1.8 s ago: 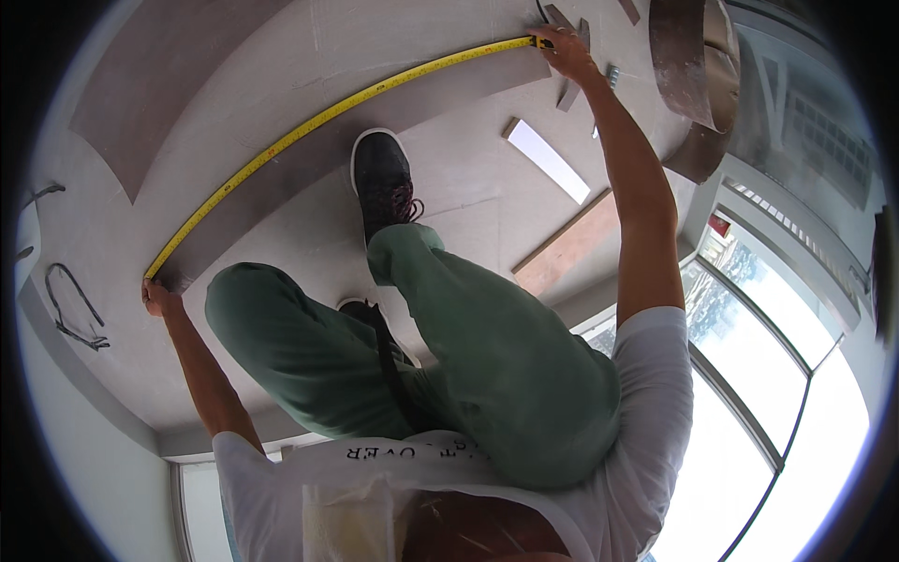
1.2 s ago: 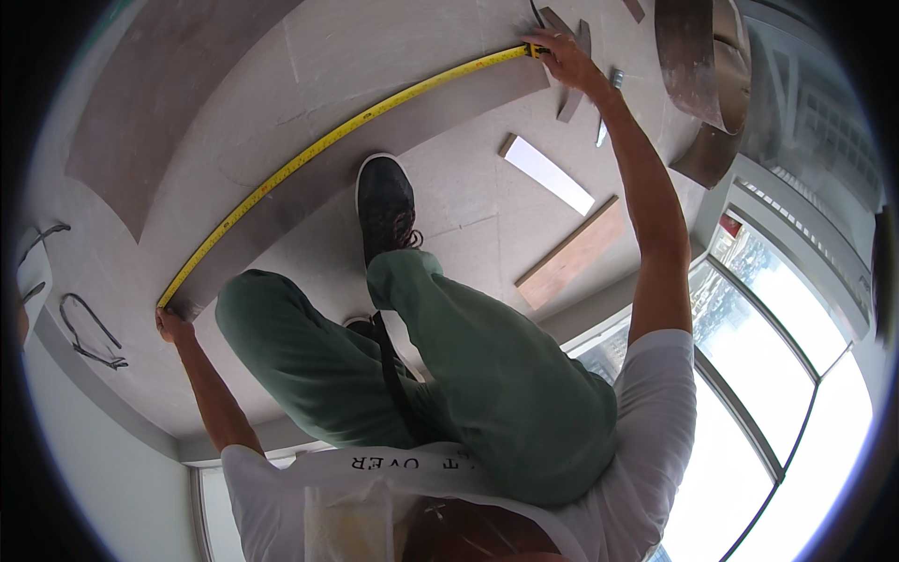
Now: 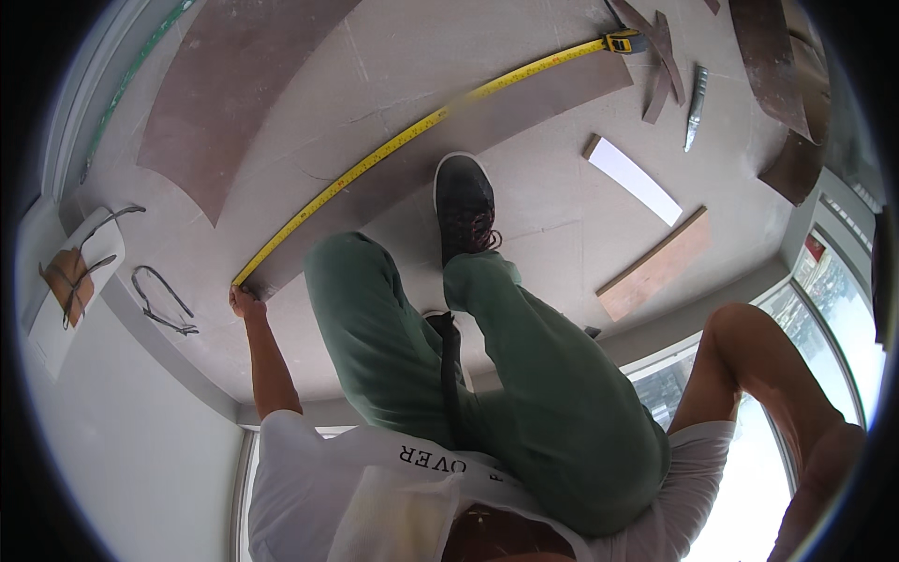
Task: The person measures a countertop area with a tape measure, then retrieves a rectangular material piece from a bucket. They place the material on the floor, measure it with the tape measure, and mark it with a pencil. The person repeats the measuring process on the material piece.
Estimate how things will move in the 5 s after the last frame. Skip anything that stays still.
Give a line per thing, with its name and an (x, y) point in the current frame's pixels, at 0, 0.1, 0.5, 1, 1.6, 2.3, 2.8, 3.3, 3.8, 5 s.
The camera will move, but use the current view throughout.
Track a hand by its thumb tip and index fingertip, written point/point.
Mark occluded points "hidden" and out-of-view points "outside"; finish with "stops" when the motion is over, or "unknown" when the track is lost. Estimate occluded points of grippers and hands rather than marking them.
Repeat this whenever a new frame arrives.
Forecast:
yellow tape measure: (419, 128) (415, 130) (428, 130) (441, 133) (426, 149) (456, 116) (455, 120) (450, 138) (445, 139) (441, 135)
yellow pencil: hidden hidden (674, 74) (666, 74) (674, 97) (642, 50) (631, 64) (631, 66) (636, 75) (623, 88)
right hand: (726, 554)/outside (745, 516)/(759, 522) (624, 69)/(623, 64) (637, 66)/(635, 60) (649, 84)/(644, 77) (619, 51)/(617, 48) (619, 68)/(611, 61) (617, 69)/(610, 63) (617, 74)/(616, 70) (602, 67)/(600, 56)

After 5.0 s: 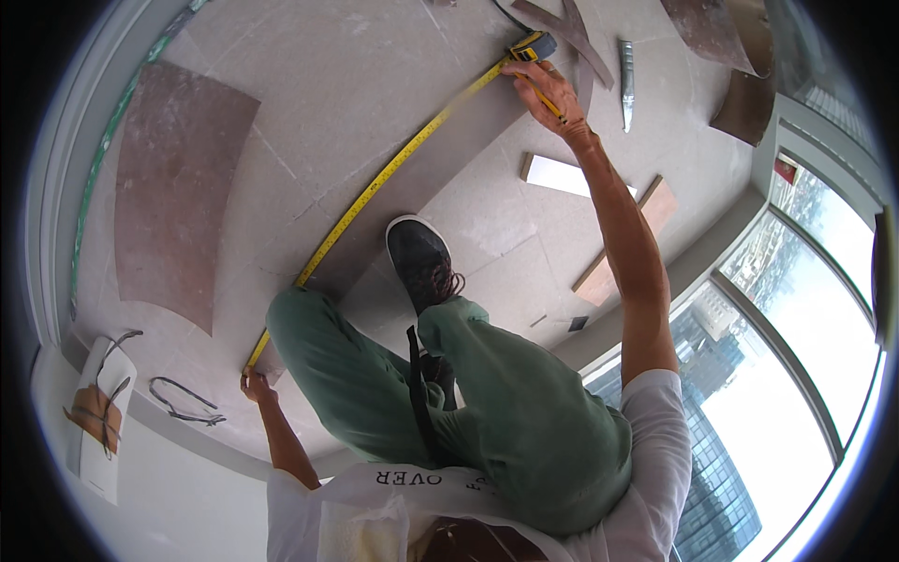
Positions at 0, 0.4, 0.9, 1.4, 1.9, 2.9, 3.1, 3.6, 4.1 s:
yellow tape measure: (388, 171) (388, 172) (389, 173) (388, 171) (388, 170) (383, 170) (368, 187) (343, 256) (350, 257)
yellow pencil: (544, 98) (552, 89) (548, 87) (545, 86) (546, 88) (541, 62) (546, 55) (589, 76) (573, 75)
left hand: (247, 365)/(243, 373) (246, 365)/(242, 372) (247, 365)/(242, 374) (246, 364)/(242, 372) (247, 365)/(242, 373) (243, 361)/(239, 367) (248, 362)/(244, 367) (261, 370)/(258, 373) (275, 377)/(274, 378)
right hand: (516, 83)/(512, 71) (518, 84)/(518, 74) (516, 84)/(515, 77) (516, 83)/(515, 77) (516, 83)/(515, 81) (513, 52)/(529, 24) (520, 56)/(529, 32) (555, 69)/(567, 44) (543, 71)/(553, 49)

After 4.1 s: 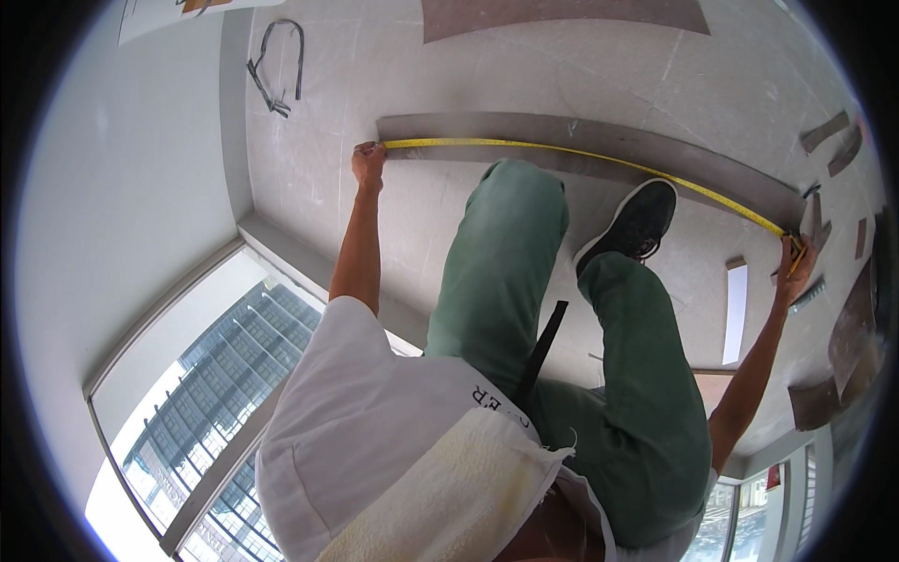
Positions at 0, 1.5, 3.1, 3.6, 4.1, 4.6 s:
yellow tape measure: (597, 156) (622, 172) (633, 171) (639, 164) stops
yellow pencil: (796, 260) (803, 252) (799, 239) (802, 230) (804, 215) (797, 214)
right hand: (788, 238)/(803, 237) (788, 236)/(803, 231) (792, 223)/(808, 219) (796, 219)/(811, 214) (794, 208)/(807, 196) (787, 200)/(797, 196)

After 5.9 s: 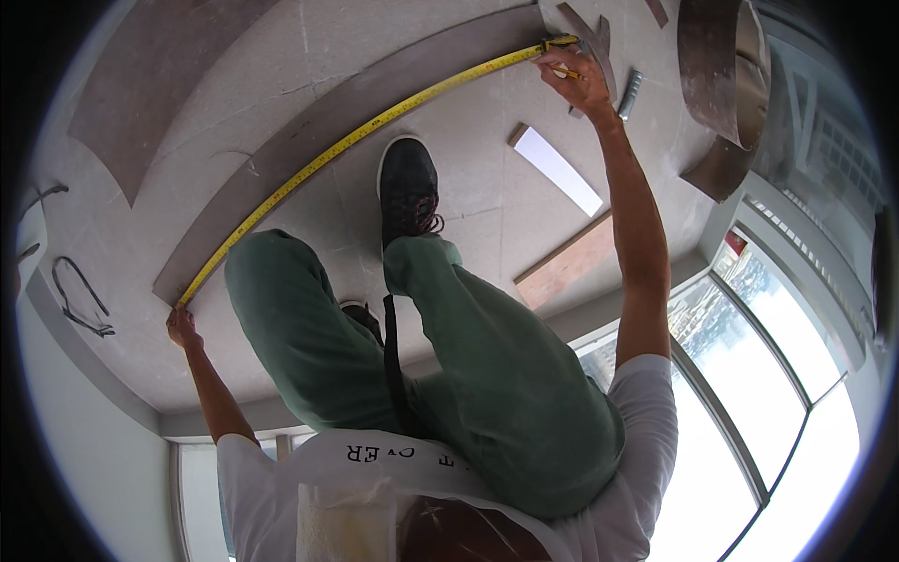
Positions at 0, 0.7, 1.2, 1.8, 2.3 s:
right hand: (540, 73)/(539, 58) (543, 68)/(543, 61) (542, 69)/(542, 60) (539, 73)/(538, 56) (553, 54)/(576, 36)

